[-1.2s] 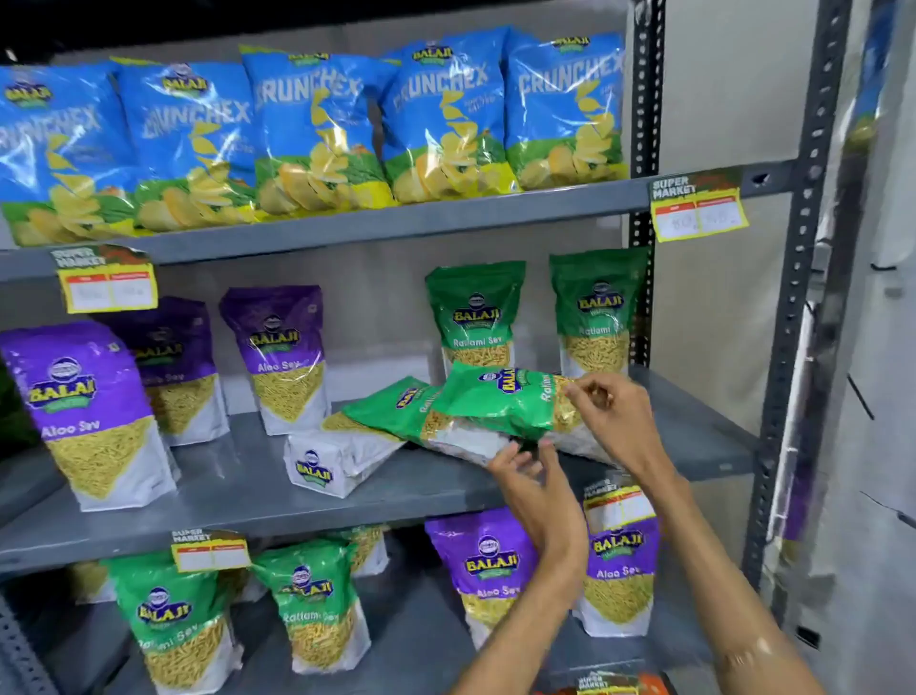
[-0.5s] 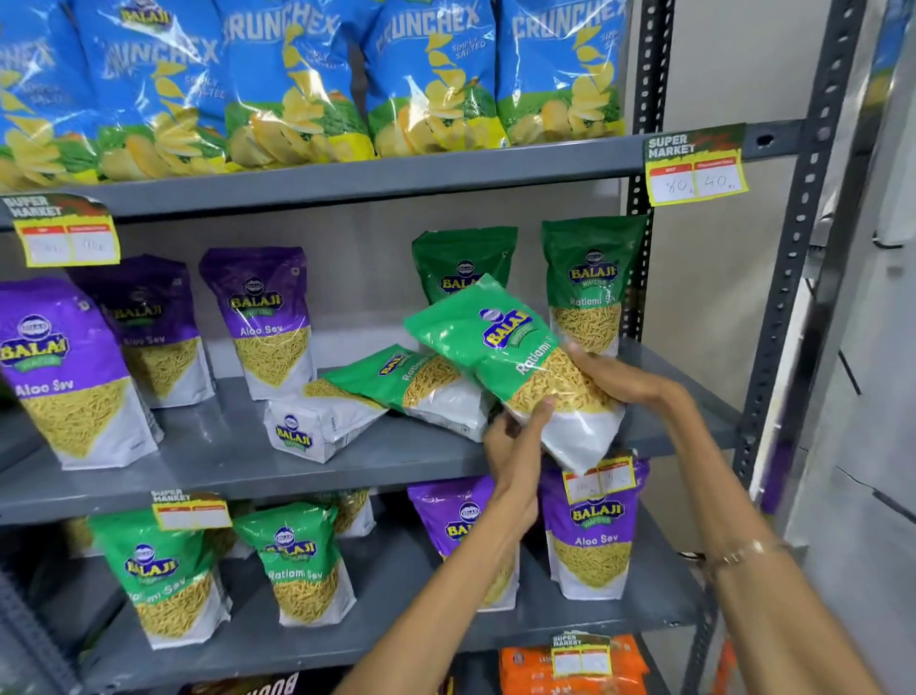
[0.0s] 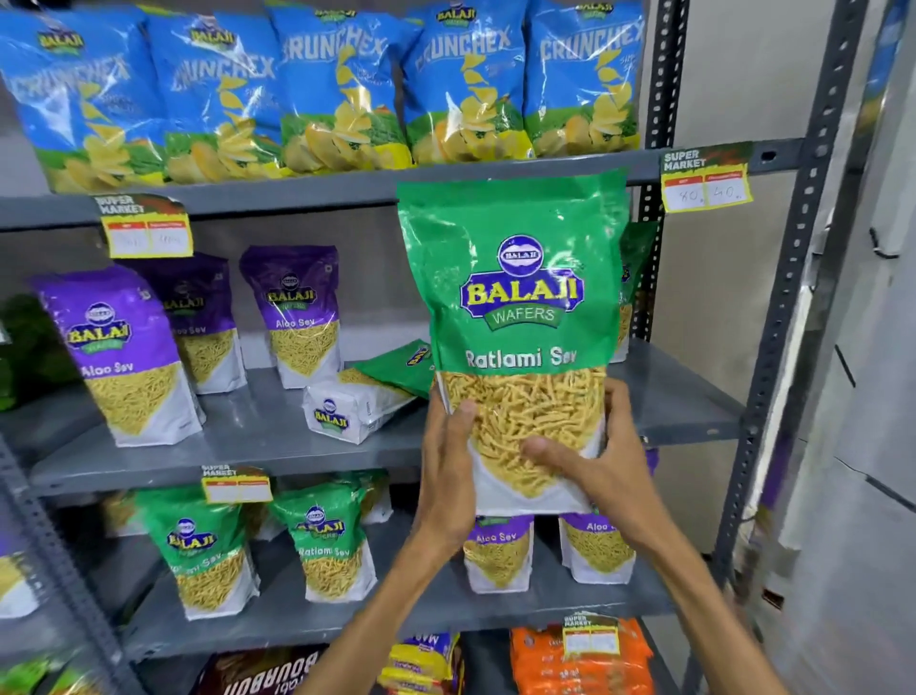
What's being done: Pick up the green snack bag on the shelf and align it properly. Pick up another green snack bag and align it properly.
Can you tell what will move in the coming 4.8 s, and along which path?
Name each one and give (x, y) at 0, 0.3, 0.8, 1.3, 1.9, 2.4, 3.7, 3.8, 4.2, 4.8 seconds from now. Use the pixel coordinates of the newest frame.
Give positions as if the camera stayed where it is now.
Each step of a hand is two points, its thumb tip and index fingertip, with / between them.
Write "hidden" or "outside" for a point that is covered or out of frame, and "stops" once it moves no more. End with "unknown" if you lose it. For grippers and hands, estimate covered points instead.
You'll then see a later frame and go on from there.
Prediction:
green Balaji Ratlami Sev bag: (520, 344) (544, 341) (622, 317) (643, 314) stops
green Balaji Ratlami Sev bag: (405, 368) (405, 368) (405, 368) (405, 368) (405, 368) (448, 364) (503, 335) (511, 329) (510, 321) (498, 323)
left hand: (474, 402)/(466, 368) (495, 414)/(481, 364) (595, 366)/(597, 344) (606, 354)/(600, 338) (470, 376)/(453, 378) (463, 388)/(452, 389) (484, 404)/(473, 362) (493, 393)/(481, 353) (491, 379)/(484, 344) (334, 367)/(326, 367)
right hand: (526, 453)/(571, 389) (552, 473)/(591, 395) (632, 383)/(649, 351) (650, 369)/(665, 344) (523, 338)/(527, 345) (469, 340)/(490, 362) (512, 403)/(536, 361) (517, 389)/(541, 354) (510, 377)/(537, 350) (387, 365)/(410, 403)

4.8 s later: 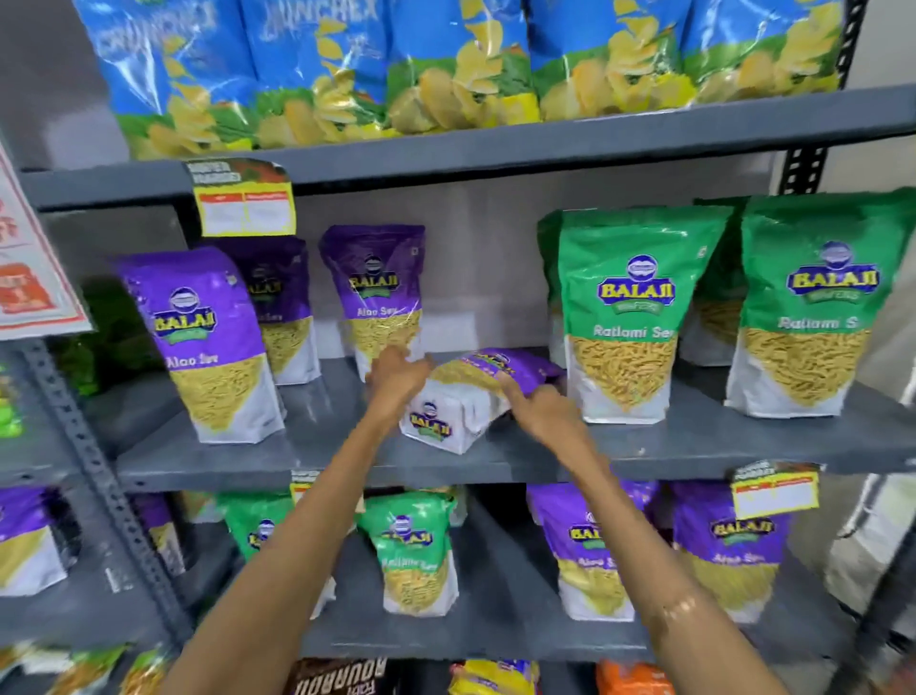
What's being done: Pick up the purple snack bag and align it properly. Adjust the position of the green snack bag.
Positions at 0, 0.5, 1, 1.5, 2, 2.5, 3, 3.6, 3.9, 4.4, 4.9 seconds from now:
purple Balaji Aloo Sev bag: (475, 393) (434, 395) (375, 363) (367, 373) (349, 346) (355, 342) stops
left hand: (432, 364)/(420, 363) (426, 418)/(420, 406) (375, 516)/(316, 419) (358, 495)/(304, 408) (353, 427)/(328, 376) (341, 440)/(335, 388) (345, 446)/(340, 397) (534, 455)/(522, 408) (617, 428)/(584, 377) (607, 414)/(582, 384) (617, 421)/(583, 391)
right hand: (503, 364)/(518, 408) (451, 404)/(466, 403) (427, 479)/(486, 426) (391, 470)/(415, 405) (368, 405)/(390, 370) (375, 433)/(393, 379) (370, 440)/(397, 385) (593, 466)/(584, 461) (651, 429)/(691, 379) (647, 406)/(652, 371) (666, 418)/(660, 381)

